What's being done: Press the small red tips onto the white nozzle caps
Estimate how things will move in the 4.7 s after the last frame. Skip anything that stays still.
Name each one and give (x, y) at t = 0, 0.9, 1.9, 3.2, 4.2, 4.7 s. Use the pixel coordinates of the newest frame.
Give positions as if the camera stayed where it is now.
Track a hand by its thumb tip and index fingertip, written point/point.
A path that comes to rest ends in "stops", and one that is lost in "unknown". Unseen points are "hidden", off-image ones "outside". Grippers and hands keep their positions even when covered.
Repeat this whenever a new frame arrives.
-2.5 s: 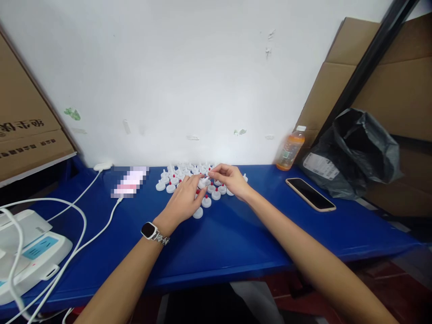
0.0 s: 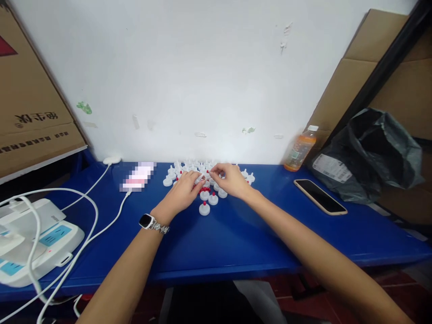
white nozzle cap: (200, 179) (204, 180) (205, 181) (208, 180) (225, 178) (224, 179)
left hand: (205, 181)/(204, 181) (207, 184)/(207, 180) (209, 184)/(211, 180) (213, 185)/(212, 169) (215, 182)/(214, 172) (216, 182)/(216, 176)
right hand: (211, 175)/(210, 180) (211, 170)/(213, 176) (205, 178)/(206, 178) (210, 175)/(213, 174) (226, 173)/(224, 174) (225, 176)/(224, 175)

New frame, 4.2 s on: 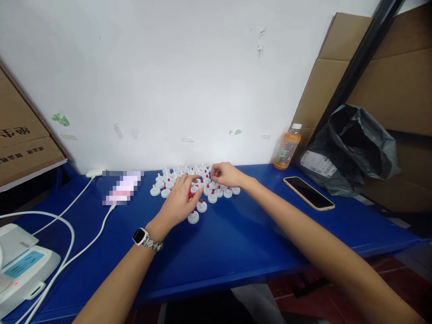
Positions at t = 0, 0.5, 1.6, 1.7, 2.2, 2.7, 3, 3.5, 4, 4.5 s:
white nozzle cap: hidden hidden (185, 185) (181, 186) (183, 194) (183, 191) (187, 194) (188, 192) (205, 192) (227, 172)
left hand: (202, 189)/(201, 179) (203, 189)/(203, 182) (188, 190)/(189, 181) (183, 191)/(184, 184) (189, 200)/(190, 195) (189, 196)/(188, 193) (190, 199)/(188, 199) (196, 191)/(190, 195) (181, 179)/(180, 184) (207, 174)/(202, 184)
right hand: (215, 178)/(212, 179) (214, 181)/(213, 180) (193, 177)/(194, 183) (196, 184)/(195, 187) (195, 199)/(196, 199) (194, 184)/(196, 185) (188, 188)/(192, 189) (185, 186)/(194, 190) (200, 193)/(202, 195) (228, 168)/(227, 168)

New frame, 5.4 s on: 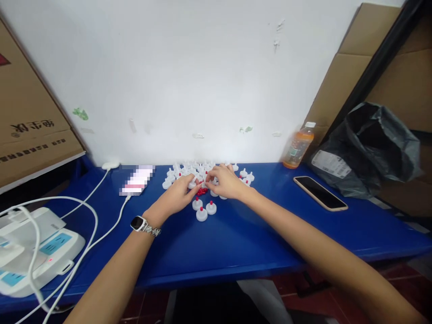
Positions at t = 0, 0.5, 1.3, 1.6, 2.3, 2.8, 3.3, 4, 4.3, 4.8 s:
white nozzle cap: (193, 184) (197, 187) (204, 188) (214, 189) (229, 165) stops
white nozzle cap: hidden hidden hidden hidden hidden (199, 178) (193, 185) (199, 187) (182, 175) (161, 181)
left hand: (202, 184)/(198, 188) (204, 188)/(198, 192) (213, 193)/(207, 178) (205, 179)/(203, 184) (222, 172)/(219, 178) (205, 175)/(202, 182) (200, 185)/(194, 191) (206, 191)/(205, 176) (186, 180)/(189, 170) (167, 181)/(165, 180)
right hand: (207, 182)/(208, 184) (203, 179)/(205, 182) (208, 181)/(211, 183) (217, 193)/(217, 194) (235, 163)/(233, 165) (211, 182)/(211, 184) (203, 189)/(204, 192) (196, 178)/(202, 182) (185, 176)/(188, 179) (181, 186)/(181, 189)

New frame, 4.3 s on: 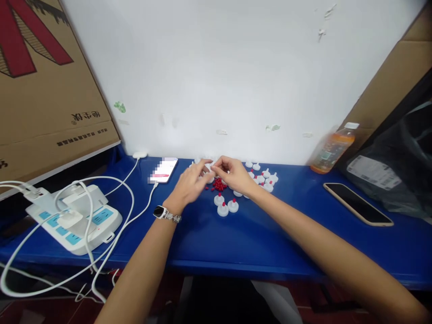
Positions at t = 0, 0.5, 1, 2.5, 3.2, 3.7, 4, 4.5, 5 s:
white nozzle cap: (209, 168) (185, 172) hidden hidden hidden hidden hidden hidden hidden
white nozzle cap: hidden hidden (202, 169) (203, 177) (192, 171) hidden hidden hidden hidden
white nozzle cap: hidden hidden hidden hidden hidden (197, 172) (202, 175) stops
left hand: (213, 173)/(215, 164) (191, 173)/(189, 172) (202, 163)/(203, 167) (211, 180)/(208, 162) (181, 168)/(186, 168) (204, 174)/(203, 170) (211, 176)/(208, 175) stops
right hand: (212, 169)/(214, 172) (206, 179)/(205, 181) (216, 184)/(213, 184) (205, 169)/(214, 172) (192, 168)/(194, 166) (202, 167)/(203, 170) (220, 193)/(218, 191) (216, 194)/(216, 195) (214, 189)/(216, 192)

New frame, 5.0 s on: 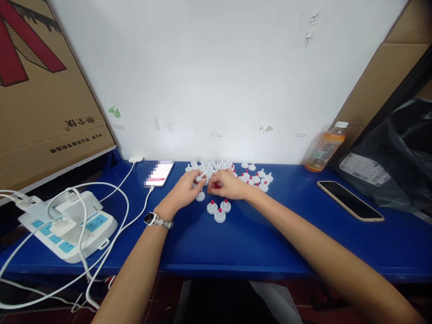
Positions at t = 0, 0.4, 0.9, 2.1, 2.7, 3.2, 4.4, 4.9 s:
white nozzle cap: (200, 178) (210, 177) (211, 176) (210, 175) hidden hidden hidden hidden
white nozzle cap with red tip: hidden hidden hidden (225, 191) (225, 191) (225, 191) (224, 191) (221, 202)
left hand: (206, 179)/(204, 179) (214, 180)/(214, 179) (215, 180)/(214, 164) (198, 171)/(200, 177) (211, 180)/(212, 177) stops
right hand: (210, 191)/(211, 194) (211, 169)/(217, 171) (211, 170)/(223, 176) (208, 171)/(211, 170) (213, 175)/(212, 176) (221, 189)/(222, 187) (217, 202)/(218, 191) (223, 174)/(222, 176)

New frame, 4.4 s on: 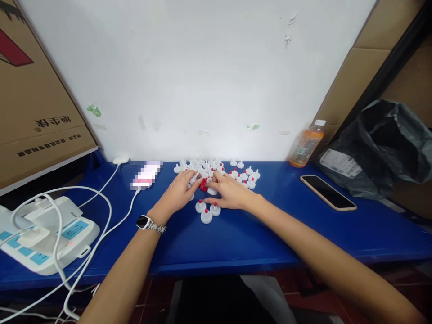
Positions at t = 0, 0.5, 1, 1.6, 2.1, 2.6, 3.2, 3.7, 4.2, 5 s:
white nozzle cap: (194, 179) (194, 177) (195, 180) (196, 179) (201, 181) (196, 167) (197, 173) hidden hidden hidden
white nozzle cap with red tip: (212, 190) (210, 201) stops
left hand: (202, 180)/(202, 181) (200, 179)/(200, 178) (202, 180)/(199, 183) (202, 180)/(200, 184) (207, 183)/(208, 176) (196, 176)/(191, 162) (190, 189)/(188, 189) (190, 183)/(187, 184) (192, 180)/(190, 178) (190, 181)/(187, 184)
right hand: (205, 201)/(207, 190) (211, 173)/(211, 176) (209, 188)/(210, 188) (206, 187)/(207, 188) (203, 174)/(203, 177) (199, 162)/(199, 165) (199, 170)/(197, 172) (205, 170)/(205, 170) (192, 174)/(190, 177) (197, 189)/(198, 189)

